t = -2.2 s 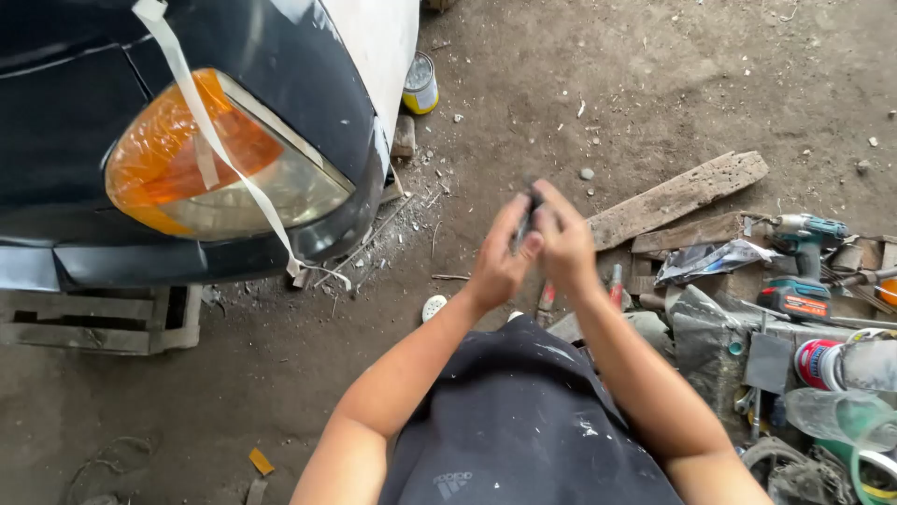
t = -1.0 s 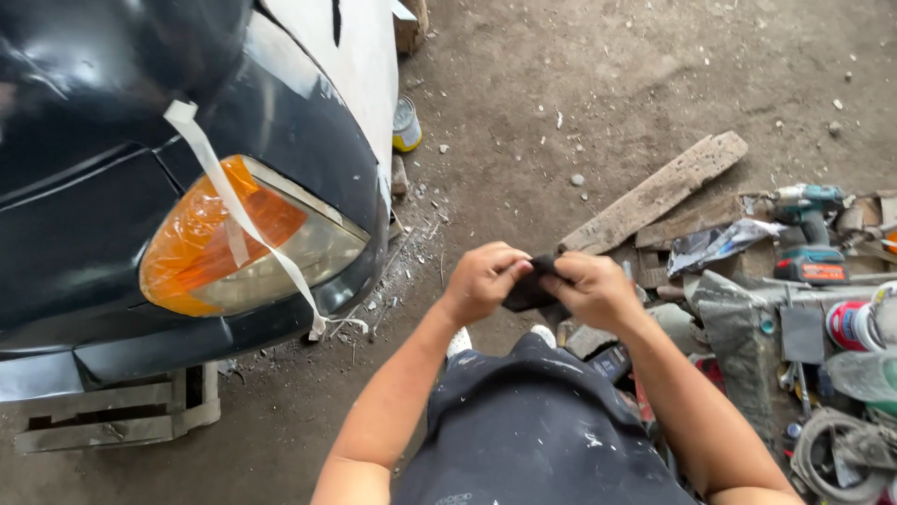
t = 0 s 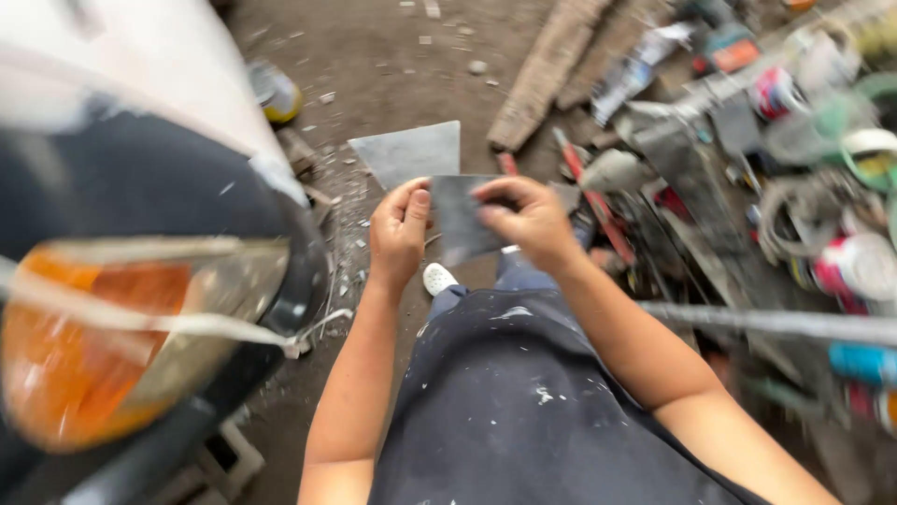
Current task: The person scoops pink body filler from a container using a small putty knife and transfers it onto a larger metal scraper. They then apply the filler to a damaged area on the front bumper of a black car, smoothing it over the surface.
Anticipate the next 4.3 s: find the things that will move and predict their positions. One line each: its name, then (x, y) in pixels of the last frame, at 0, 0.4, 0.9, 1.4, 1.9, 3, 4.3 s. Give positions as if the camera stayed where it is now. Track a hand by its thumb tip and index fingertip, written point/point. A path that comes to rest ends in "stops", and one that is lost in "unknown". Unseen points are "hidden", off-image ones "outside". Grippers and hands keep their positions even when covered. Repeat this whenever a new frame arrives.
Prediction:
large metal scraper: (411, 154) (566, 235) (452, 141) outside outside outside outside
small metal putty knife: (467, 215) (642, 155) (581, 148) outside outside outside outside
left hand: (418, 193)/(423, 183) (553, 254)/(540, 260) (461, 175)/(463, 164) (345, 17)/outside outside outside outside
right hand: (483, 214)/(478, 197) (660, 169)/(674, 159) (599, 151)/(603, 138) outside outside outside outside

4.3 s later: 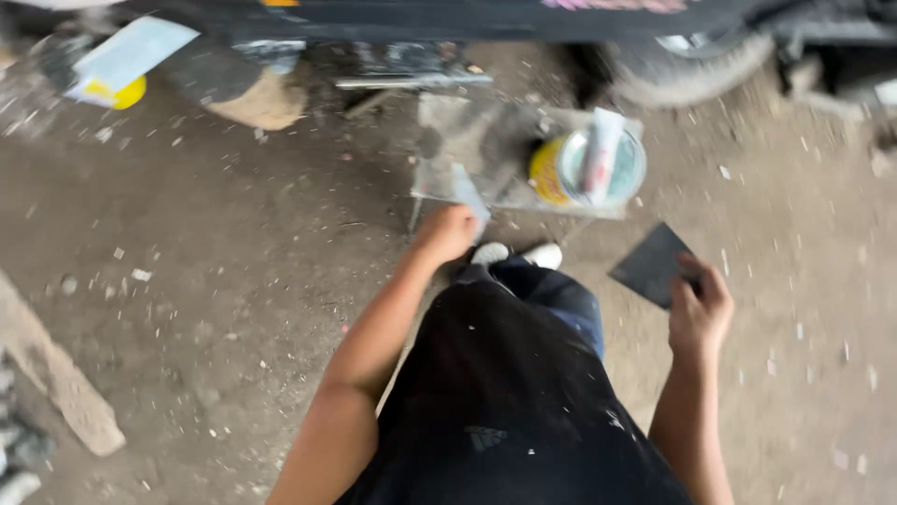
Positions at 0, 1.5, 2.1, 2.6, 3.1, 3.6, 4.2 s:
large metal scraper: (468, 196) (524, 192) (724, 135) (702, 188) (527, 185) (562, 237) (587, 230)
small metal putty knife: (655, 265) (656, 242) (791, 158) (837, 184) (703, 188) (632, 216) (637, 216)
left hand: (475, 221)/(471, 222) (523, 216)/(524, 216) (800, 199)/(726, 137) (804, 204)/(716, 151) (513, 203)/(477, 173) (560, 190)/(550, 186) (571, 183)/(559, 183)
right hand: (679, 281)/(679, 261) (682, 248)/(682, 229) (833, 208)/(795, 149) outside/(831, 188) (728, 185)/(733, 157) (613, 170)/(623, 166) (614, 180)/(634, 160)

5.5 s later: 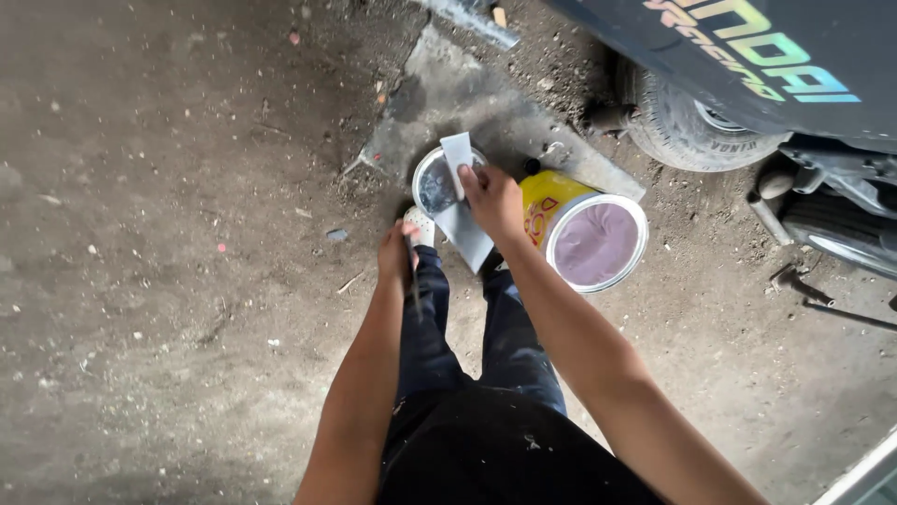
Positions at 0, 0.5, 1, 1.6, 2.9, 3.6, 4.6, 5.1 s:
large metal scraper: (412, 267) (430, 317) (525, 313) (512, 288) (688, 369) (676, 388) (771, 478) (724, 385)
small metal putty knife: (467, 234) (581, 297) (611, 302) (652, 309) (764, 435) (760, 432) outside outside
white and red hardener tube: (458, 161) (466, 181) stops
left hand: (399, 222)/(414, 226) (415, 274)/(437, 284) (538, 265)/(539, 259) (500, 286)/(495, 258) (683, 362)/(685, 331) (661, 370)/(665, 337) outside/(767, 453) (703, 402)/(703, 349)
right hand: (458, 175)/(479, 166) (596, 301)/(588, 290) (581, 245)/(574, 241) (649, 320)/(649, 299) (729, 446)/(758, 465) (727, 438)/(760, 460) outside outside

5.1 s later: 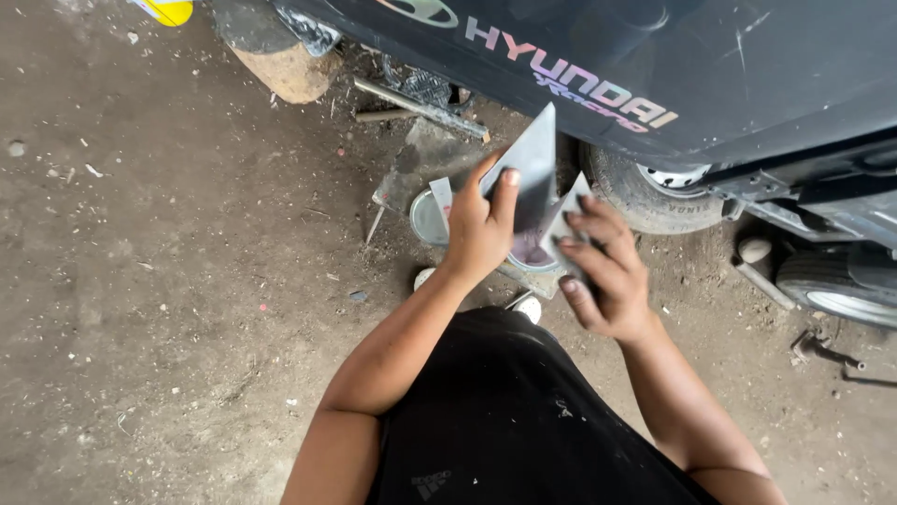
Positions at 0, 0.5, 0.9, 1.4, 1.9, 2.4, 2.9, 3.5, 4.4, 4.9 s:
large metal scraper: (527, 168) (494, 183) (438, 204) (464, 203) (485, 195) (564, 218) (539, 221) (521, 206) (448, 238) (343, 274)
small metal putty knife: (568, 224) (554, 225) (545, 229) (537, 232) (602, 247) (612, 246) (598, 220) (618, 214) (457, 167) (333, 222)
left hand: (513, 174)/(512, 151) (460, 167)/(470, 156) (408, 193)/(418, 181) (439, 197)/(447, 191) (471, 182)/(473, 180) (547, 193)/(563, 193) (513, 194)/(525, 186) (494, 184)/(505, 174) (423, 213)/(435, 210) (311, 264)/(325, 257)
right hand: (561, 273)/(560, 240) (569, 238)/(557, 227) (547, 225)/(541, 210) (547, 234)/(541, 223) (607, 259)/(603, 263) (597, 272)/(608, 263) (595, 249)/(586, 237) (611, 246)/(628, 209) (497, 166)/(474, 156) (452, 222)/(449, 219)

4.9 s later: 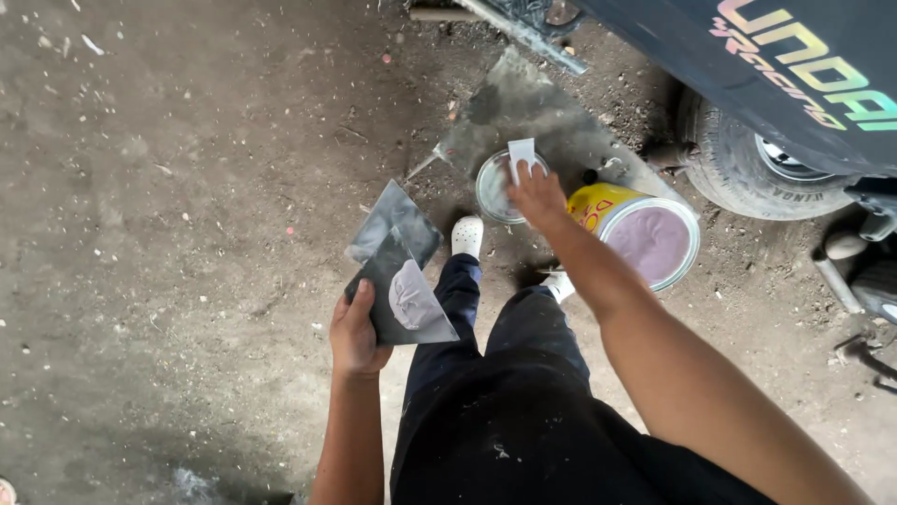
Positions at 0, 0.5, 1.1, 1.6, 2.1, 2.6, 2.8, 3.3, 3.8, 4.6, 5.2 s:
large metal scraper: (401, 295) (400, 302) (425, 316) (524, 330) (598, 360) (692, 369) (699, 364) (707, 371) (721, 384) (649, 361) (617, 422)
small metal putty knife: (392, 224) (393, 229) (416, 244) (520, 261) (598, 295) (702, 291) (715, 284) (727, 293) (752, 309) (653, 284) (680, 325)
round metal can lid: (510, 187) (508, 193) (511, 204) (648, 202) (645, 249) stops
white and red hardener tube: (523, 163) (524, 168) (536, 163) (750, 202) (731, 260) (798, 345) (803, 343) (791, 338) (787, 342) hidden hidden
left hand: (364, 280)/(380, 268) (363, 285)/(382, 271) (392, 301)/(411, 290) (489, 316)/(501, 302) (567, 348)/(574, 333) (672, 346)/(673, 332) (681, 340)/(679, 336) (696, 348)/(695, 336) (724, 369)/(709, 343) (625, 346)/(630, 323) (588, 403)/(590, 373)
right hand: (520, 203)/(517, 196) (508, 172)/(503, 149) (525, 167)/(520, 153) (715, 204)/(738, 170) (705, 256)/(735, 224) (801, 380)/(807, 336) (812, 369)/(822, 346) (808, 363)/(810, 354) (818, 371)/(820, 362) (651, 264)/(653, 224) (739, 349)/(693, 296)

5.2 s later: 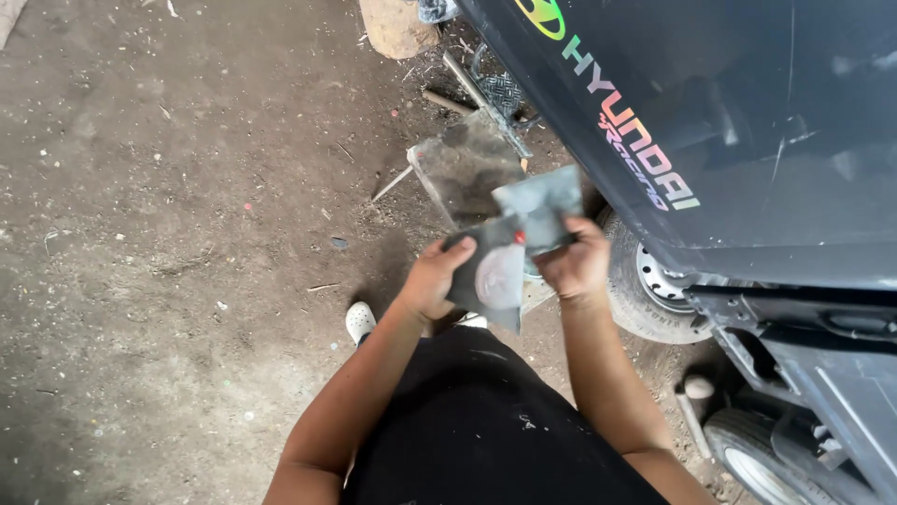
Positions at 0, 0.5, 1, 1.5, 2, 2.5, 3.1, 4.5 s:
large metal scraper: (485, 271) (391, 214) (349, 222) (346, 208) (365, 208) (374, 208) (359, 199) (155, 174)
small metal putty knife: (541, 206) (425, 221) (366, 243) (406, 234) (414, 224) (391, 226) (395, 224) (179, 195)
left hand: (469, 237)/(477, 231) (382, 233)/(390, 209) (320, 212)/(332, 194) (325, 202)/(337, 187) (346, 203)/(359, 192) (345, 195)/(365, 186) (346, 215)/(352, 189) (130, 182)/(150, 170)
right hand: (571, 216)/(553, 193) (404, 276)/(396, 242) (365, 302)/(356, 268) (392, 290)/(386, 257) (396, 278)/(392, 244) (394, 267)/(383, 230) (379, 284)/(363, 254) (193, 255)/(159, 223)

